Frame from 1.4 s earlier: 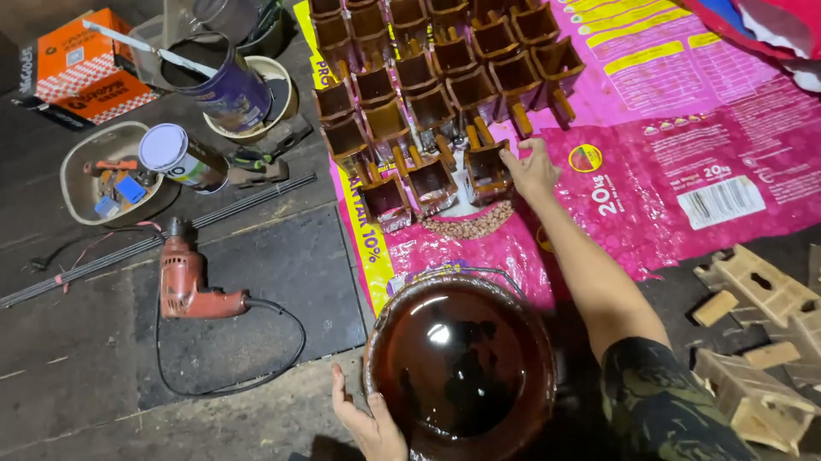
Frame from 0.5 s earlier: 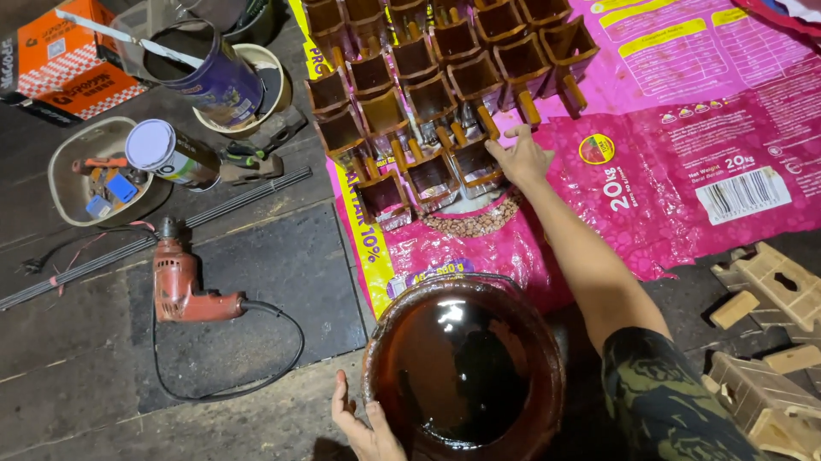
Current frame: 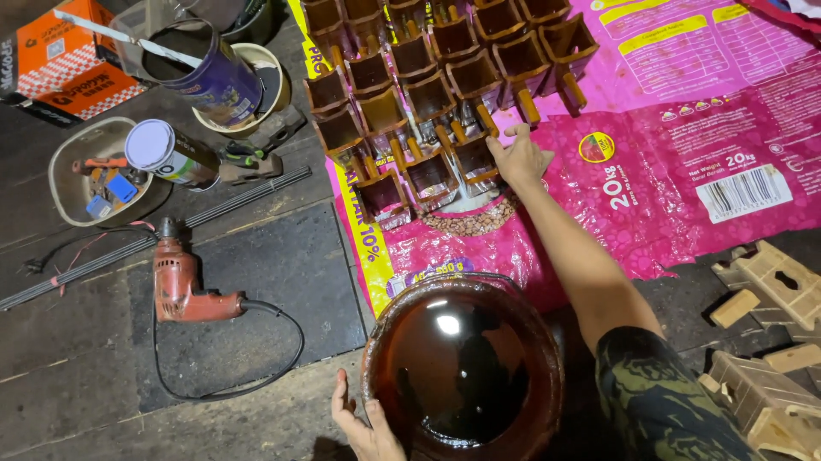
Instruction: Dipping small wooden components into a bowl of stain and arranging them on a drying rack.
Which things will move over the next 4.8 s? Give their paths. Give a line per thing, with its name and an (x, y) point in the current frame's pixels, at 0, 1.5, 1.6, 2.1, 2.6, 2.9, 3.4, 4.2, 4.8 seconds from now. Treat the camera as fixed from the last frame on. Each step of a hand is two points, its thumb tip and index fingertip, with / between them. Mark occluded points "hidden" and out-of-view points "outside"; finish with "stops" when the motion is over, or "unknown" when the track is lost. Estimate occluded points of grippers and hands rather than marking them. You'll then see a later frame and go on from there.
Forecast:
small wooden box with peg handle: (779, 279) (779, 279) (779, 279) (779, 279) (779, 279) (779, 279) (765, 269) (567, 401) (439, 455)
left hand: (366, 401)/(338, 379) (369, 400)/(340, 379) (368, 399)/(339, 379) (369, 397)/(340, 380) (354, 402)/(336, 384) (358, 398)/(333, 387) (356, 419)/(348, 400) outside/(377, 460) outside
right hand: (488, 137)/(507, 136) (488, 136)/(505, 136) (488, 137)/(505, 137) (501, 150)/(522, 155) (717, 275)/(725, 254) (709, 306)/(707, 305) (785, 297)/(784, 291) (691, 418)/(667, 397) (504, 436)/(487, 432)

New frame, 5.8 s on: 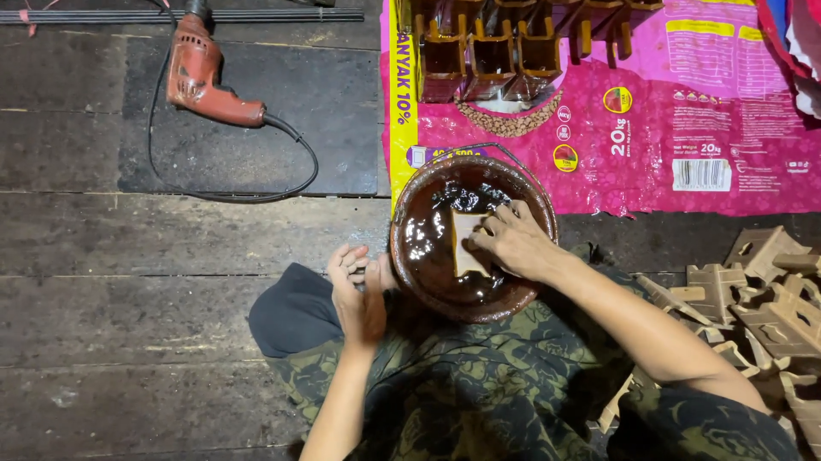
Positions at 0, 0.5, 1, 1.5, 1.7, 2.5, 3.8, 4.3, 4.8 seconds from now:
small wooden box with peg handle: (472, 243) (484, 248) (498, 244) (504, 224) (495, 225) (503, 238) (505, 252) (519, 245) (510, 236)
left hand: (375, 260)/(348, 246) (431, 233)/(420, 214) (460, 215)/(427, 215) (467, 228)/(415, 218) (474, 236)/(429, 222) (490, 253)/(449, 232) (492, 276)/(463, 249) (501, 282)/(478, 258) (493, 277)/(471, 252)
right hand: (484, 244)/(479, 240) (498, 260)/(494, 255) (530, 289)/(515, 281) (542, 290)/(525, 281) (546, 274)/(546, 252) (529, 248)/(548, 216) (536, 243)/(553, 227) (545, 254)/(572, 243) (540, 250)/(561, 239)

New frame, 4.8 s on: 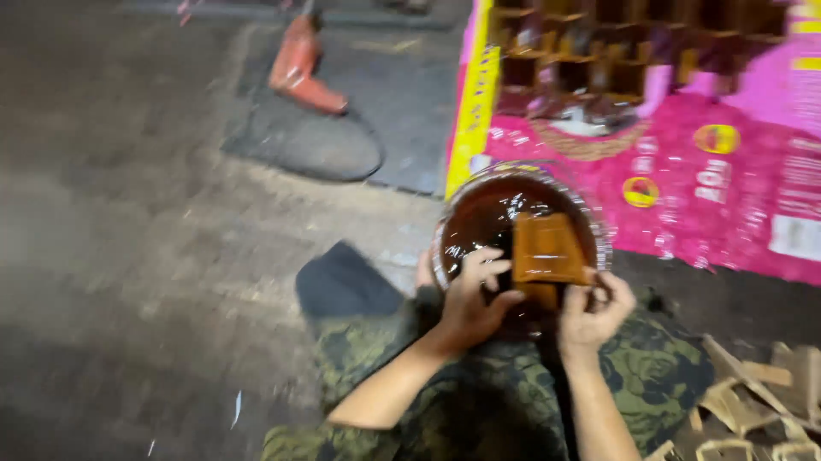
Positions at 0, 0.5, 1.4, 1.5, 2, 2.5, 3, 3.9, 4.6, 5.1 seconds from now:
small wooden box with peg handle: (546, 257) (553, 270) (545, 269) (543, 269) (541, 268) (544, 268) (542, 271) (548, 273) (541, 269) (547, 144)
left hand: (520, 294)/(504, 265) (527, 311)/(509, 261) (521, 301)/(504, 272) (522, 300)/(508, 272) (522, 304)/(509, 274) (513, 299)/(503, 272) (506, 302)/(499, 273) (510, 313)/(492, 315) (519, 304)/(506, 280) (504, 151)/(469, 126)
right hand: (582, 282)/(606, 276) (588, 287)/(610, 281) (571, 287)/(596, 283) (572, 289)/(599, 285) (566, 289)/(586, 289) (569, 295)/(591, 294) (567, 301)/(591, 300) (573, 306)/(583, 305) (567, 289)/(586, 293) (663, 258)/(684, 240)

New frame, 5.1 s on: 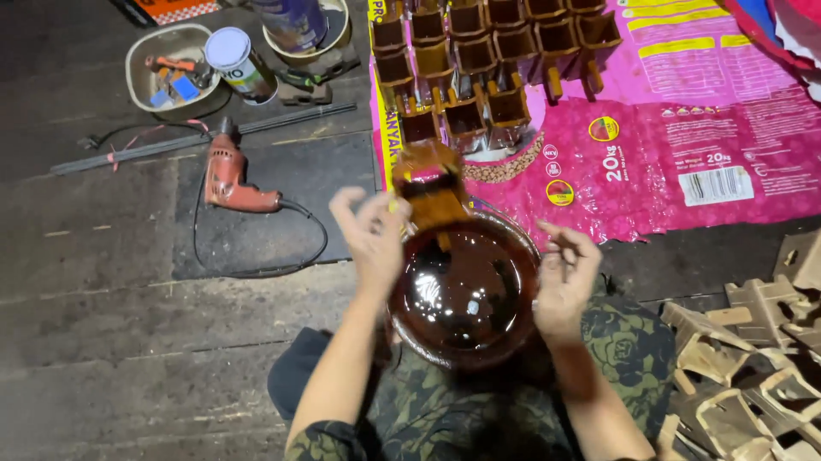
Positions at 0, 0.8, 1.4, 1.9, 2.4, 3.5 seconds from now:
small wooden box with peg handle: (431, 187) (415, 165) (427, 153) stops
left hand: (397, 205)/(360, 194) (404, 181)/(377, 182) (412, 168)/(391, 164) stops
right hand: (556, 253)/(570, 231) (590, 248)/(596, 240) (575, 249)/(579, 240) (569, 248)/(575, 240) stops

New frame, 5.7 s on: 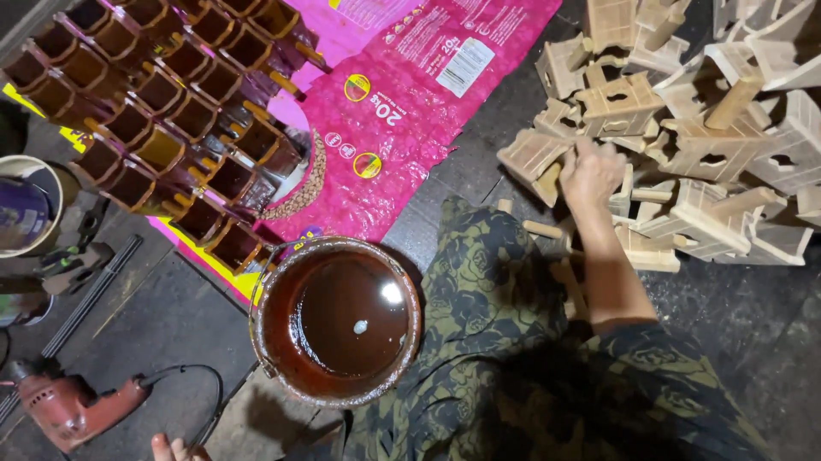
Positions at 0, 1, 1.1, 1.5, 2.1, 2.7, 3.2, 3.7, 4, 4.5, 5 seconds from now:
small wooden box with peg handle: (536, 161) (389, 266) (376, 288) (309, 315) (311, 320) (325, 306) (343, 306) (337, 308) (340, 304) (338, 305) (325, 297)
left hand: (137, 444)/(126, 427) (389, 317)/(328, 231) (387, 334)/(345, 239) (310, 331)/(292, 304) (327, 333)/(290, 314) (296, 355)/(246, 337) (277, 429)/(258, 430) (281, 429)/(260, 431) (278, 428)/(260, 430) (306, 369)/(285, 368) (302, 337)/(298, 337)
right hand: (570, 153)/(571, 149) (390, 220)/(388, 214) (363, 248)/(366, 241) (344, 272)/(329, 264) (361, 294)/(355, 288) (373, 307)/(365, 298) (351, 314)/(359, 299) (347, 312)/(350, 303) (352, 305)/(354, 296) (364, 303)/(365, 287) (373, 301)/(376, 289)

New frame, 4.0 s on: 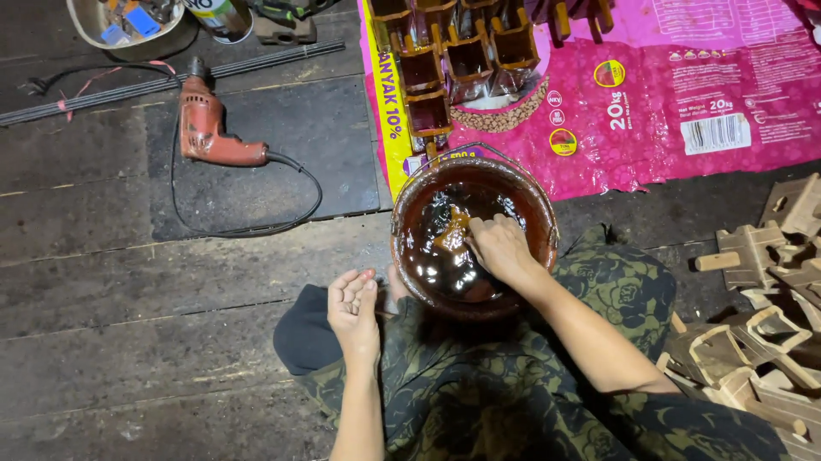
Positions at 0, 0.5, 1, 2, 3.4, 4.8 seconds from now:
small wooden box with peg handle: (455, 233) (471, 233) (478, 221) (480, 230) (502, 220) (478, 248)
left hand: (371, 283)/(353, 272) (433, 259)/(411, 245) (452, 234)/(429, 230) (471, 243)/(429, 235) (479, 261)/(423, 250) (457, 281)/(427, 263)
right hand: (471, 242)/(479, 238) (502, 250)/(512, 238) (517, 254)/(529, 247) (579, 253)/(601, 221) (542, 229)/(560, 192) (501, 254)/(522, 235)

